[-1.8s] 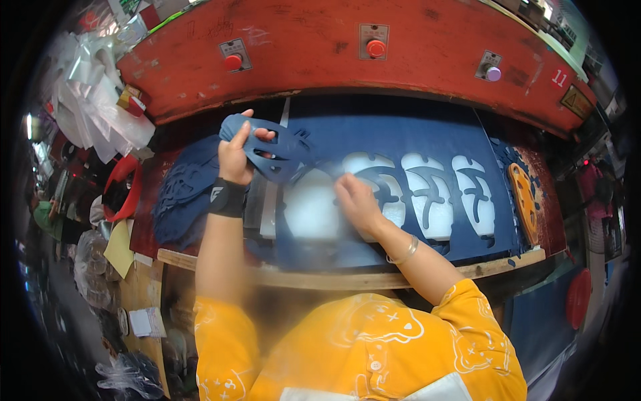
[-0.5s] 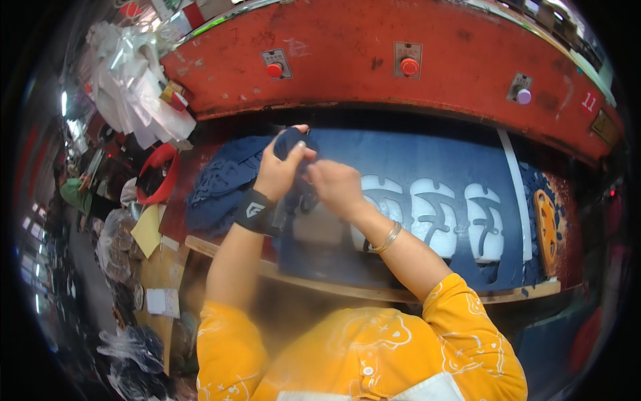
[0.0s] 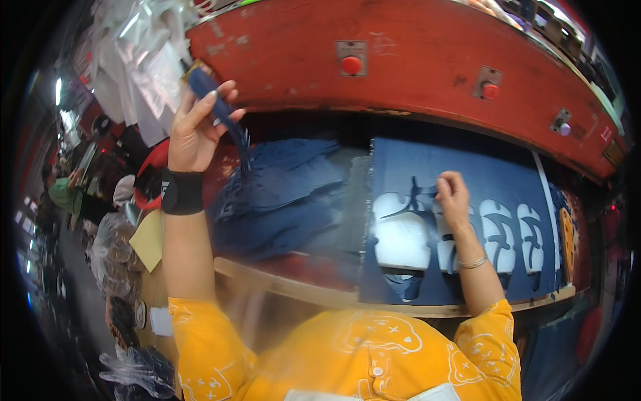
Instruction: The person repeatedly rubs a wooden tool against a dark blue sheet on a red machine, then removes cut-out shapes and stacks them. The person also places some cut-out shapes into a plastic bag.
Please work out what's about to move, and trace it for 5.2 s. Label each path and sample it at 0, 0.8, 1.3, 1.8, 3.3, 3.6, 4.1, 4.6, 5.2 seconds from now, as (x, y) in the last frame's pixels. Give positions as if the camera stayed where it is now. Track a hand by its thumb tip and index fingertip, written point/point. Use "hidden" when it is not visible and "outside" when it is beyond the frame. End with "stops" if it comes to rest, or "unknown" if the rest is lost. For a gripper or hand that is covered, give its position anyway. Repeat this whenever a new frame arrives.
small bunch of dark blue cut-outs: (226, 118) (218, 194) (221, 148) (276, 167) hidden hidden hidden hidden hidden
thick stack of dark blue cut-outs: (270, 223) (270, 223) (270, 223) (270, 223) (286, 231) (270, 235) (266, 239) (199, 189) (203, 221)
left hand: (205, 98)/(208, 79) (152, 159)/(165, 148) (229, 179)/(226, 131) (293, 195)/(297, 159) (262, 231)/(288, 218) (235, 249)/(255, 240) (255, 231)/(276, 209) (165, 195)/(177, 167) (184, 228)/(184, 202)
right hand: (440, 178)/(441, 180) (289, 213)/(274, 192) (318, 190)/(325, 174) (308, 209)/(322, 182) (335, 196)/(339, 183) (288, 218)/(288, 206) (283, 234)/(283, 216) (186, 224)/(210, 171) (205, 229)/(198, 195)

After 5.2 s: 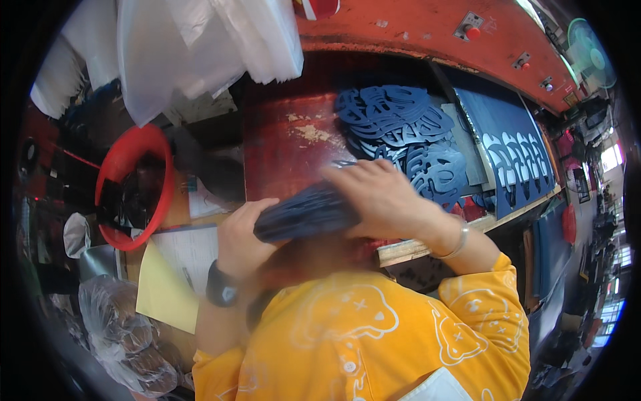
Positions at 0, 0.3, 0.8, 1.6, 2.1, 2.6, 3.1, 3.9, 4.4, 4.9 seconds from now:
thick stack of dark blue cut-outs: (306, 213) (325, 211) (323, 211) (311, 201) (314, 205) (305, 205) (295, 206) (285, 220) (290, 228) (312, 230)
left hand: (285, 238)/(274, 197) (282, 243)/(269, 183) (296, 244)/(277, 183) (289, 234)/(282, 190) (287, 238)/(282, 190) (302, 251)/(278, 187) (302, 249)/(276, 184) (272, 174)/(269, 175) (288, 200)/(288, 205) (306, 261)/(298, 214)
right hand: (348, 218)/(324, 172) (372, 229)/(360, 163) (351, 249)/(357, 171) (352, 234)/(350, 188) (362, 253)/(353, 231) (328, 229)/(319, 186) (317, 221)/(303, 190) (321, 239)/(319, 228) (329, 231)/(319, 200) (338, 240)/(323, 195)

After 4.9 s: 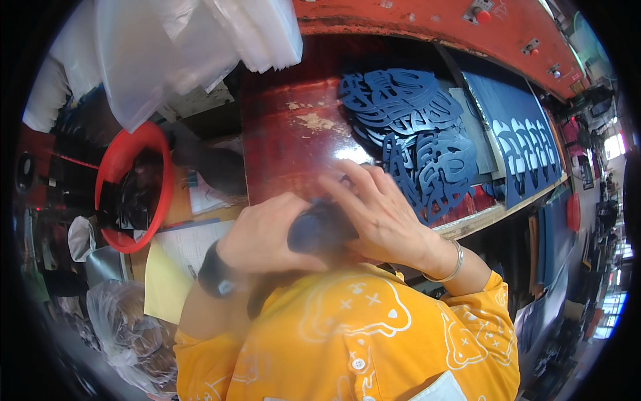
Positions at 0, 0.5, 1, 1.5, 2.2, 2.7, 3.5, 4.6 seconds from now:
thick stack of dark blue cut-outs: (320, 226) (314, 224) (326, 224) (325, 217) (324, 209) (320, 195) (315, 194) (328, 213)
left hand: (315, 258)/(305, 209) (288, 251)/(270, 199) (292, 255)/(274, 198) (285, 247)/(265, 189) (284, 235)/(269, 192) (280, 231)/(263, 190) (279, 231)/(259, 190) (293, 242)/(274, 198)
right hand: (348, 234)/(331, 189) (355, 239)/(341, 180) (360, 250)/(369, 165) (365, 245)/(363, 168) (360, 236)/(379, 167) (364, 237)/(372, 212) (358, 244)/(367, 216) (365, 241)/(366, 162)

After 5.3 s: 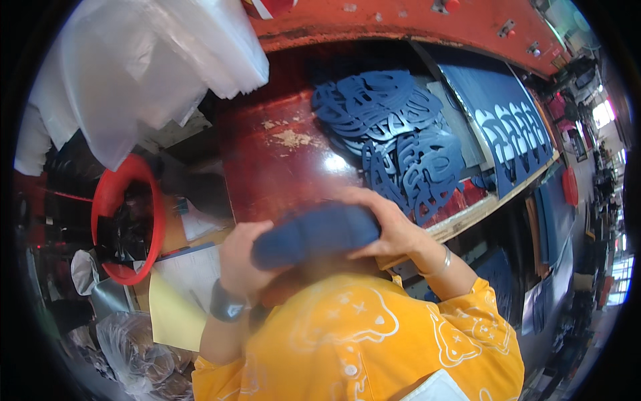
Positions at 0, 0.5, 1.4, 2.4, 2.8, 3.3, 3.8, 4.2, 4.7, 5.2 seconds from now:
thick stack of dark blue cut-outs: (316, 236) (329, 280) (320, 271) (289, 231) stops
clear plastic bag: hidden hidden hidden hidden hidden (111, 63) (70, 89) (158, 287) (258, 377) (267, 370)
left hand: (290, 261)/(269, 224) (300, 297)/(288, 271) (283, 282)/(266, 253) (206, 233)/(211, 209) (225, 227)/(230, 212) (115, 117)/(104, 123) (108, 207)/(131, 215) (322, 300)/(310, 299) (300, 373)/(293, 371) (282, 386)/(281, 378)
right hand: (344, 252)/(336, 200) (382, 295)/(350, 253) (373, 287)/(365, 236) (344, 183)/(337, 164) (341, 187)/(332, 171) (370, 177)/(364, 171) (317, 176)/(306, 176) (222, 323)/(177, 292) (286, 359)/(265, 356) (265, 366)/(253, 355)

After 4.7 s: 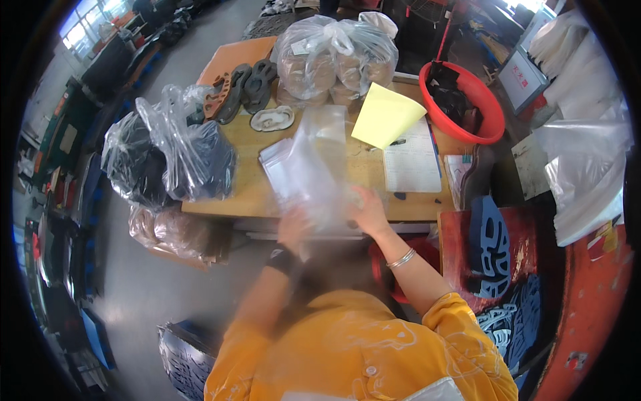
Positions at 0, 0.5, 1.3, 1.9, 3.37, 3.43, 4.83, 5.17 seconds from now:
clear plastic bag: (319, 170) (299, 179) (380, 92) (411, 115) (319, 134) (319, 128) (274, 123) (278, 140)
small clipboard with white slips: (287, 177) (287, 177) (308, 139) (328, 105) (414, 121) stops
left hand: (300, 212)/(298, 205) (274, 184)/(278, 187) (309, 120)/(313, 109) (297, 92)/(303, 85) (287, 160)/(289, 163) (250, 131)/(273, 132) (215, 104)/(216, 81) (296, 130)/(296, 129)
right hand: (343, 208)/(348, 189) (309, 180)/(319, 173) (432, 67)/(423, 61) (404, 102)/(402, 82) (337, 103)/(322, 98) (335, 117)/(321, 112) (305, 95)/(307, 99) (299, 126)/(304, 122)

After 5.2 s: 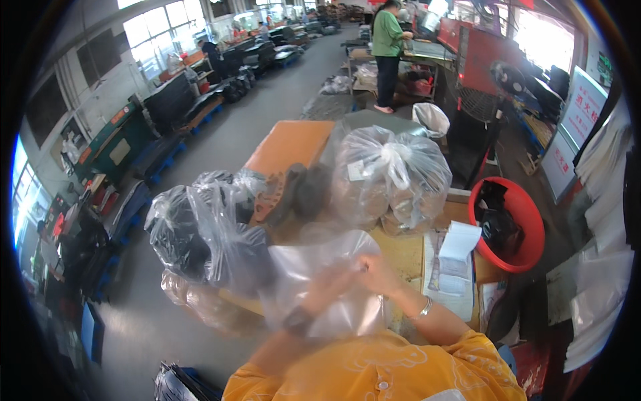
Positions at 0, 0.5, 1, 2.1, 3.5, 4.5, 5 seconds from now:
clear plastic bag: (325, 283) (343, 278) (326, 287) (340, 276) (357, 276) (356, 293) (358, 293)
left hand: (344, 277)/(344, 273) (304, 266)/(309, 276) (241, 285)/(233, 281) (244, 265)/(242, 248) (343, 250)/(346, 234) (325, 306)/(322, 300) (340, 298)/(335, 284)
right hand: (346, 275)/(352, 270) (384, 245)/(388, 254) (414, 234)/(426, 239) (425, 217)/(409, 209) (357, 320)/(355, 315) (373, 281)/(373, 274) (365, 311)/(358, 300)

